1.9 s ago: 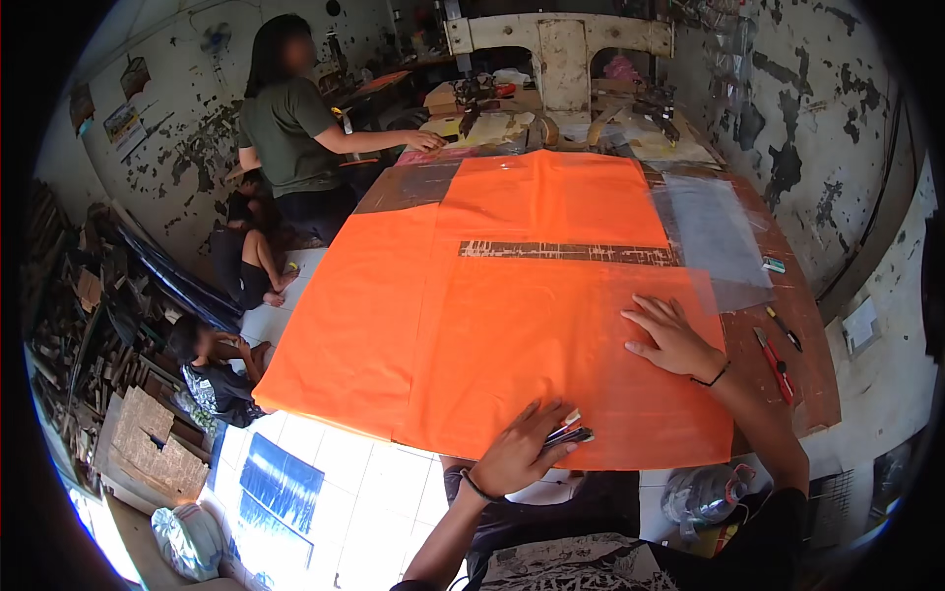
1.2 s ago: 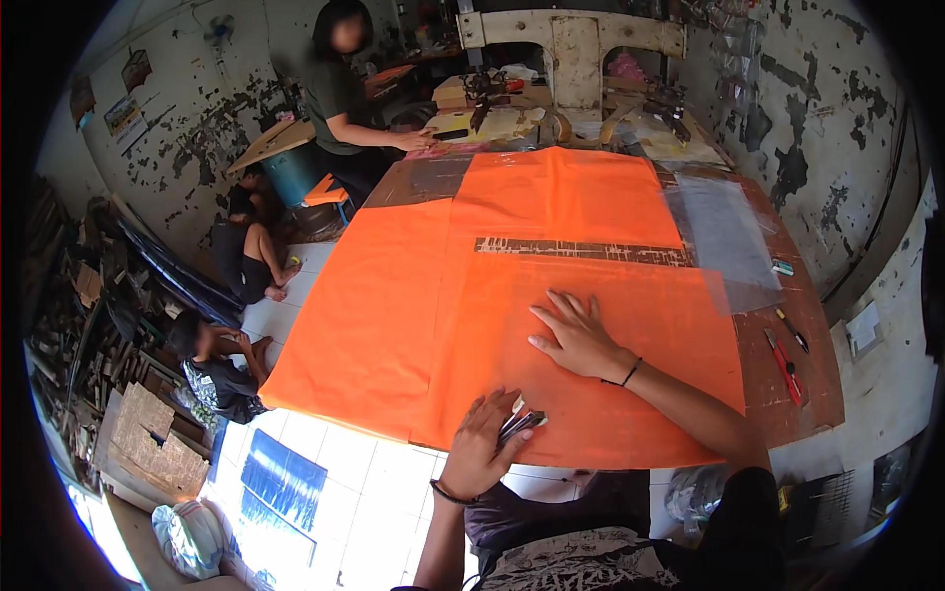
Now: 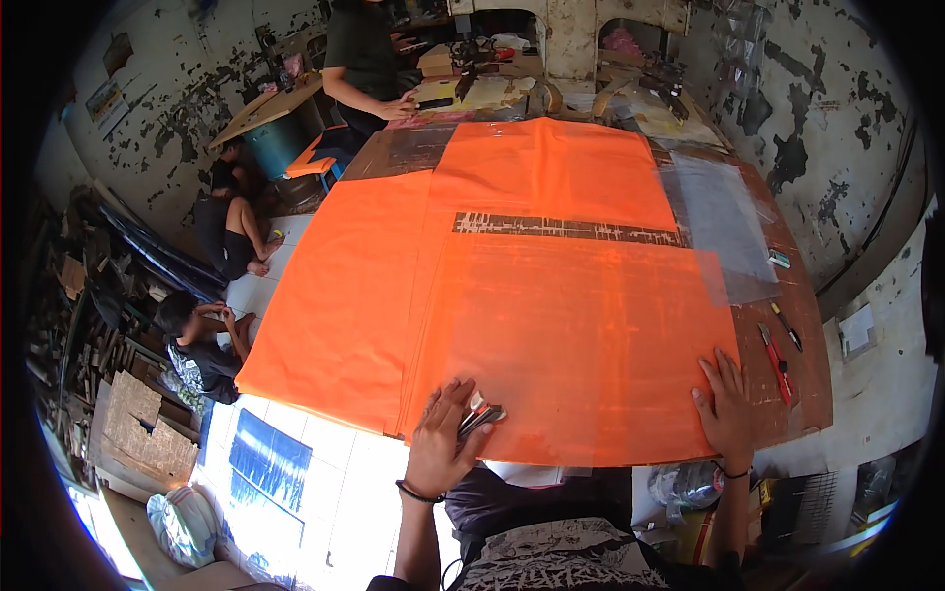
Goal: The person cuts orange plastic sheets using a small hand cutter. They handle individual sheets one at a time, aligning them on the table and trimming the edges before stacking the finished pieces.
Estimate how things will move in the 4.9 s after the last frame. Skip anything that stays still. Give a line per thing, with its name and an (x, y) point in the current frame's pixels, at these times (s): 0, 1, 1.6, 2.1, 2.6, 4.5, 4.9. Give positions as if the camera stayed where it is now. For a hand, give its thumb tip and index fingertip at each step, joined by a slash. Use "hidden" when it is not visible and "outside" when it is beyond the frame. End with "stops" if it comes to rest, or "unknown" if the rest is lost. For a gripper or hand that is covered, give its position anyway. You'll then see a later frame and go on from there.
orange plastic sheet with clear overlay: (579, 346) (590, 342) (592, 343) (594, 344) stops
small metal stapler: (480, 417) (485, 412) (482, 410) (477, 408) (469, 405) (479, 428) (505, 439)
left hand: (487, 421)/(470, 390) (493, 418)/(475, 384) (492, 416)/(473, 383) (486, 412)/(466, 391) (480, 408)/(462, 399) (489, 429)/(473, 404) (517, 442)/(504, 411)

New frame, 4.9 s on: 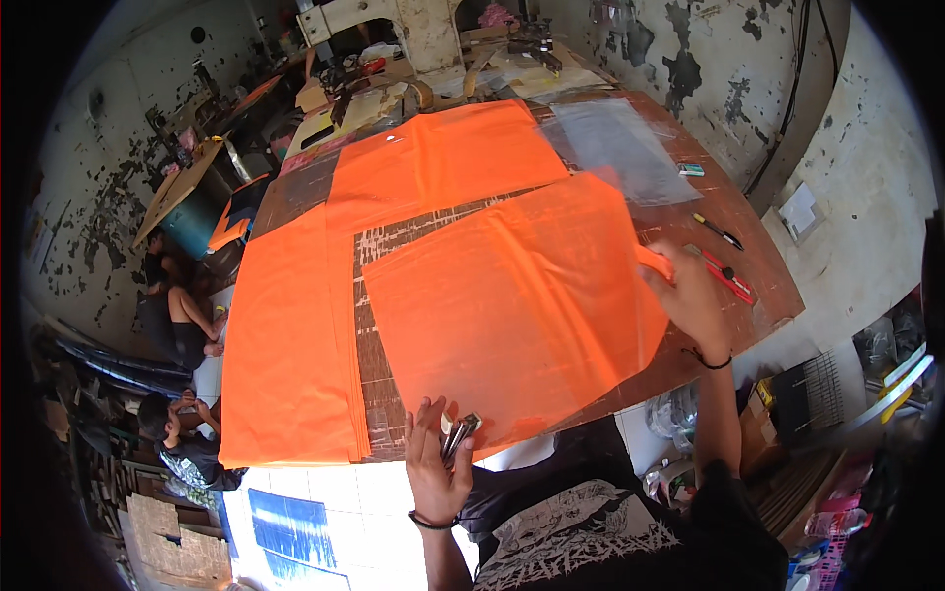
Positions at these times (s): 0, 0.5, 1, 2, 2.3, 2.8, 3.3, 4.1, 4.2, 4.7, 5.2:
orange plastic sheet with clear overlay: (524, 307) (538, 292) (546, 288) (544, 303) (541, 308) (537, 312) (533, 314) (530, 322) stops
small metal stapler: (458, 433) (515, 429) (469, 449) (633, 344) (671, 313) (629, 361) (659, 309) (621, 362) (623, 361) (674, 381) (631, 450)
left hand: (470, 432)/(448, 406) (521, 432)/(504, 410) (495, 454)/(488, 442) (487, 463)/(509, 470) (492, 459)/(508, 462) (474, 452)/(502, 452) (488, 446)/(510, 448) (484, 449)/(503, 451) (485, 450)/(500, 452) (484, 453)/(504, 451) (497, 460)/(508, 457)
right hand: (648, 269)/(654, 248) (682, 212)/(683, 207) (670, 308)/(675, 283) (649, 317)/(650, 286) (646, 313)/(649, 283) (604, 364)/(604, 332) (631, 310)/(628, 281) (600, 371)/(587, 339) (601, 369)/(590, 338) (647, 387)/(645, 357) (632, 449)/(617, 426)

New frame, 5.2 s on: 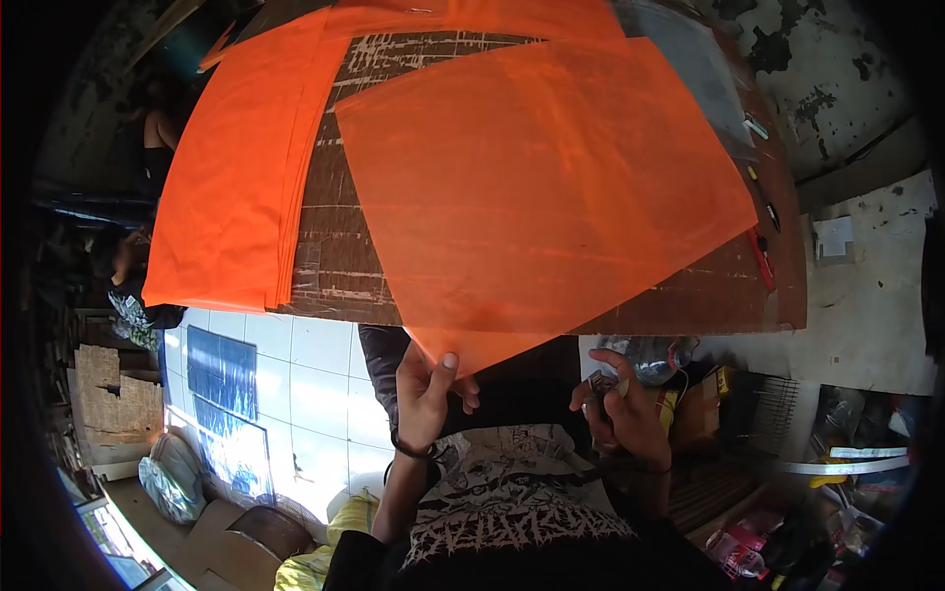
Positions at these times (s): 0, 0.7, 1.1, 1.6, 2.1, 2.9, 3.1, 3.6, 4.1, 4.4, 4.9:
orange plastic sheet with clear overlay: (539, 192) (542, 204) (533, 208) (522, 218) (522, 219) (521, 218) (520, 219) (519, 220) (520, 223) (522, 220) (535, 201)
small metal stapler: (602, 387) (559, 394) (560, 395) (538, 390) (542, 387) (542, 387) (541, 387) (541, 386) (547, 391) (581, 379) (759, 276)
left hand: (444, 347)/(457, 345) (441, 366)/(465, 376) (492, 360)/(513, 368) (506, 353)/(526, 362) stops
right hand: (606, 388)/(593, 350) (567, 369)/(539, 355) (580, 368)/(538, 368) (562, 354)/(523, 357) (550, 348)/(524, 351) (545, 349)/(525, 352) (546, 350)/(524, 354) (544, 352)/(524, 350) (545, 353)/(530, 345) (600, 365)/(572, 346) (739, 251)/(752, 251)

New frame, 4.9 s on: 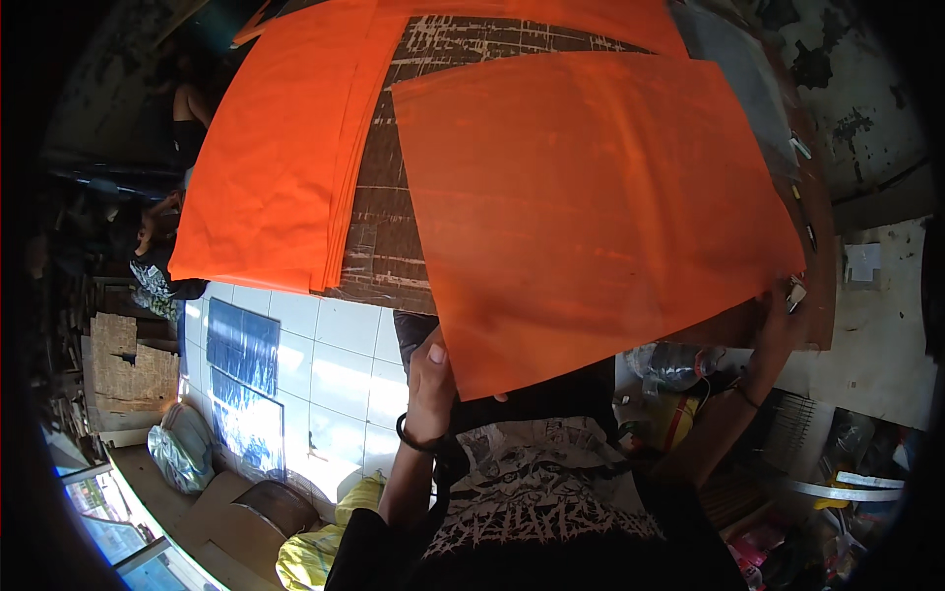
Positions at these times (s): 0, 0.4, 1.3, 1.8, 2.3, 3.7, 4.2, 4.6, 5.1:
orange plastic sheet with clear overlay: (598, 204) (630, 190) (605, 194) (606, 197) (628, 215) (577, 210) (566, 204) (572, 220) (572, 248)
small metal stapler: (794, 297) (824, 239) (741, 398) (705, 375) (758, 385) (724, 382) (716, 377) (600, 414) (579, 423)
left hand: (436, 337)/(481, 322) (486, 350)/(499, 352) (500, 309)/(523, 340) (539, 327)/(554, 347) (485, 343)/(492, 362) (465, 366)/(477, 350) (551, 380)/(570, 376) (545, 363)/(569, 373) (562, 385)/(571, 384)
right hand: (779, 271)/(790, 272) (813, 211)/(825, 211) (721, 387)/(729, 373) (683, 357)/(693, 350) (736, 369)/(748, 369) (695, 379)/(710, 367) (701, 372)/(705, 360) (602, 418)/(589, 394) (599, 417)/(568, 391)

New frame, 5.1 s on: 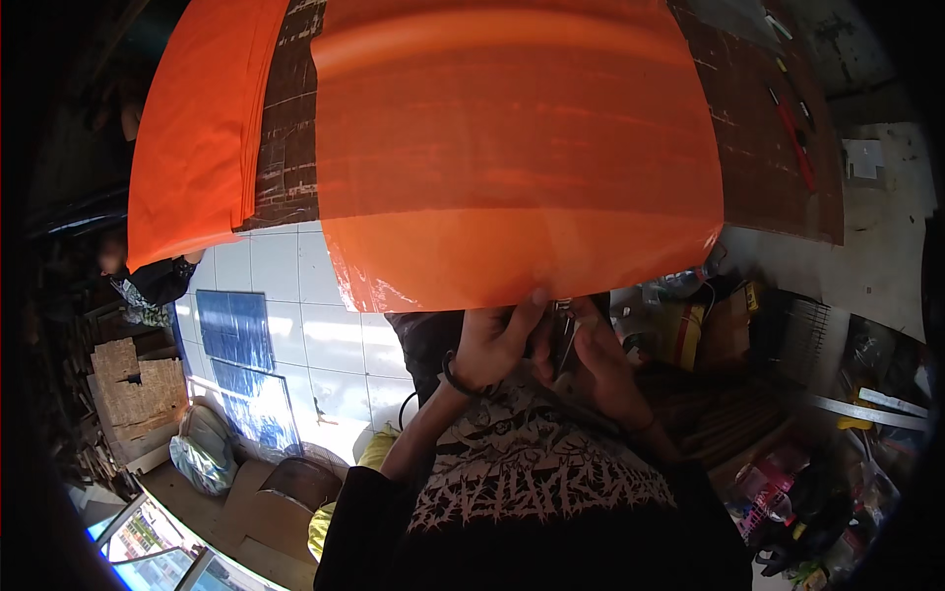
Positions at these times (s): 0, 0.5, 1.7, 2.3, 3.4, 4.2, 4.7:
orange plastic sheet with clear overlay: (517, 118) (517, 129) (524, 139) (525, 138) (519, 128) (509, 56) (503, 56)
small metal stapler: (563, 331) (559, 333) (567, 333) (573, 334) (633, 323) (759, 222) (708, 137)
left hand: (533, 285)/(546, 283) (534, 290)/(549, 305) (547, 296)/(566, 294) (549, 297)/(569, 293) (540, 301)/(554, 298) (314, 273)/(369, 229) (370, 44)/(342, 43)
right hand: (585, 320)/(545, 293) (585, 303)/(545, 291) (575, 300)/(564, 278) (582, 306)/(567, 284) (648, 315)/(633, 281) (731, 207)/(739, 198) (679, 143)/(696, 125)

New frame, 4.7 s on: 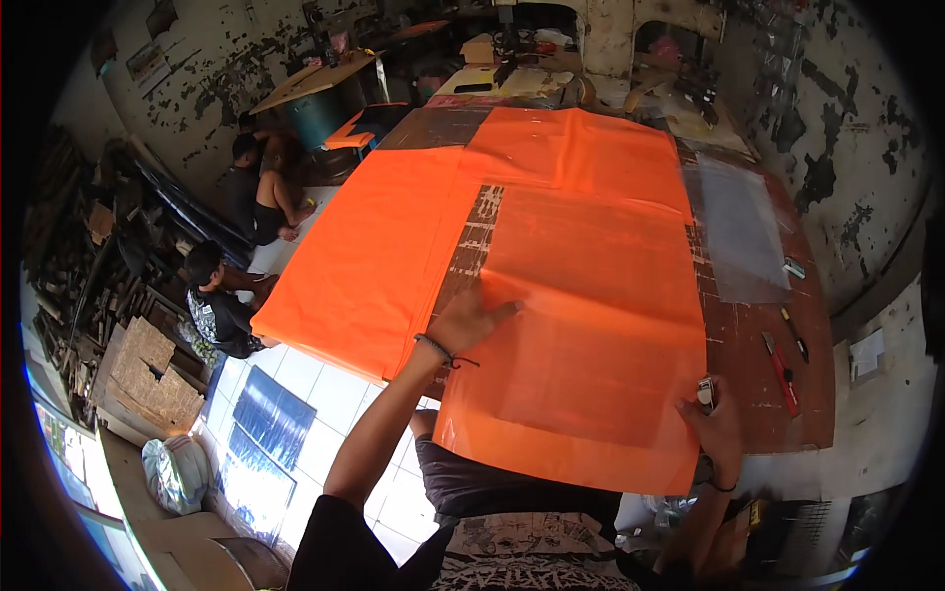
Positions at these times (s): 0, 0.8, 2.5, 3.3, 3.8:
orange plastic sheet with clear overlay: (585, 325) (592, 348) (566, 345) (582, 352) (597, 369)
small metal stapler: (706, 393) (699, 210) (747, 451) (702, 516) (646, 509)
left hand: (508, 300)/(487, 284) (385, 484)/(426, 437) (459, 270)/(447, 235) (516, 548)/(544, 532) (612, 465)/(617, 476)
right hand: (683, 399)/(699, 385) (695, 243)/(685, 208) (731, 439)/(737, 433) (697, 502)/(695, 498) (661, 506)/(648, 490)

